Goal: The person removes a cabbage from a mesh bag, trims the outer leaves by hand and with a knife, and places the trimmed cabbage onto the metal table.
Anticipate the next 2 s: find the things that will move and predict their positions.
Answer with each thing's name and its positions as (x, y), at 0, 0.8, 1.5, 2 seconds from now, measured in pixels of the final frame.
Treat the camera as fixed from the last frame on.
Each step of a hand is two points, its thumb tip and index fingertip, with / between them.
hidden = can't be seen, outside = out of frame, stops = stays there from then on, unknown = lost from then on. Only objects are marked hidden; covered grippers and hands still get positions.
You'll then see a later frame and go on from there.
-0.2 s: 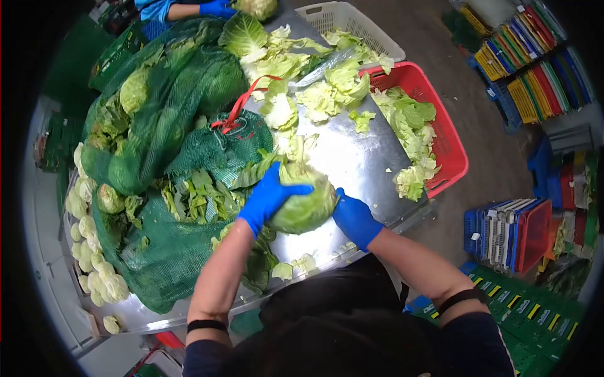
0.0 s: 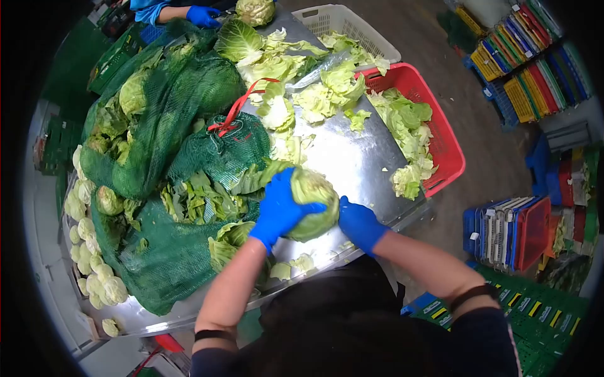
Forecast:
pale green cabbage: (304, 204) (302, 226) (298, 235) (296, 216)
small knife: (340, 202) (369, 187) (361, 185) (347, 197)
large dark green cabbage leaf: (257, 178) (336, 125) (349, 121) (349, 121)
light green cabbage leaf: hidden (324, 196) (334, 190) (338, 232)
left hand: (320, 207)/(289, 168) (304, 238)/(276, 203) (298, 252)/(277, 207) (306, 235)/(262, 202)
right hand: (339, 211)/(339, 207) (358, 194)/(367, 173) (344, 190)/(352, 181) (333, 203)/(341, 199)

